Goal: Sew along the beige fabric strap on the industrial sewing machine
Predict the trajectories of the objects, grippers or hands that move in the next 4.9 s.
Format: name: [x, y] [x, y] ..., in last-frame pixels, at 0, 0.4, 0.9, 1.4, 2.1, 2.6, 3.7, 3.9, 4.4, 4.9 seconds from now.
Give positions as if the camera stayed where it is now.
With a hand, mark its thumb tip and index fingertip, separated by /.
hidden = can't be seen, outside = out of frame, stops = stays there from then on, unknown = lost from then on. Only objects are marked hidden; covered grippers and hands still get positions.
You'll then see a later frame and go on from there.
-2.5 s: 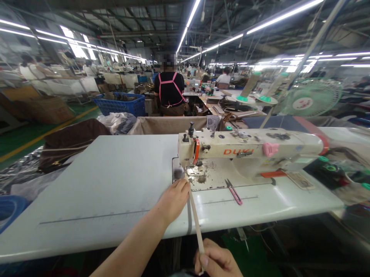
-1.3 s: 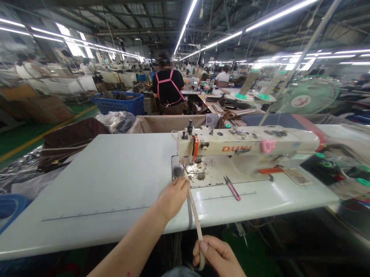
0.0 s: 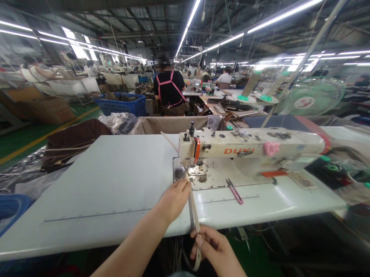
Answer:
beige fabric strap: [195, 213] [196, 216] [196, 218] [196, 215] [191, 212] [190, 218] [197, 215] stops
right hand: [196, 234]/[190, 237] [199, 241]/[195, 258] [199, 241]/[195, 263] [198, 241]/[194, 266] [195, 241]/[191, 241] [187, 254]/[190, 234] [199, 239]/[196, 269] [199, 241]/[196, 270] [195, 241]/[193, 244] [201, 244]/[196, 264]

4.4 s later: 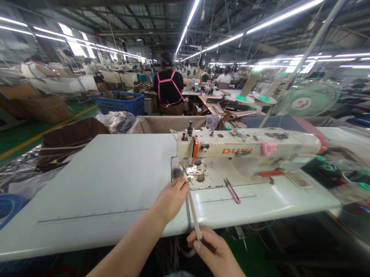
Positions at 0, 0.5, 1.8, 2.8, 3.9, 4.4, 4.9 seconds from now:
right hand: [193, 240]/[190, 244] [198, 243]/[193, 264] [195, 249]/[197, 261] [198, 241]/[192, 257] [194, 253]/[195, 265] [187, 236]/[191, 246] [189, 234]/[187, 256]

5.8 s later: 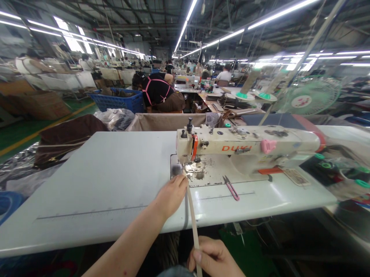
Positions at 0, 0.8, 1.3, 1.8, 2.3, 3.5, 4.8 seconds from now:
right hand: [191, 251]/[187, 272] [194, 233]/[189, 249] [193, 239]/[190, 258] [193, 240]/[191, 262] [191, 248]/[192, 261] [193, 235]/[188, 252] [191, 229]/[186, 229]

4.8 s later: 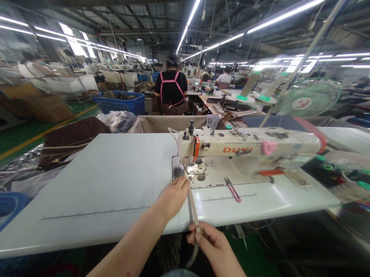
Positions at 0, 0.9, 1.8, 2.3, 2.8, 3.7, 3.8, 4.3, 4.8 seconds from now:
right hand: [193, 230]/[188, 230] [195, 235]/[191, 252] [191, 243]/[194, 249] [194, 231]/[190, 245] [196, 233]/[191, 250] [194, 238]/[193, 254] [191, 244]/[193, 256] [190, 237]/[189, 241] [202, 227]/[198, 221]

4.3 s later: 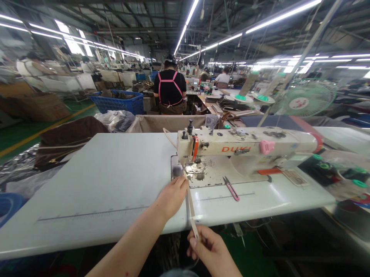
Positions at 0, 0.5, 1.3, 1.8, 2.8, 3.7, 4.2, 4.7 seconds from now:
right hand: [189, 236]/[188, 241] [201, 226]/[197, 220] [193, 232]/[189, 256] [189, 237]/[189, 241] [193, 232]/[190, 247] [189, 244]/[191, 255] [193, 234]/[188, 242] [194, 234]/[188, 245]

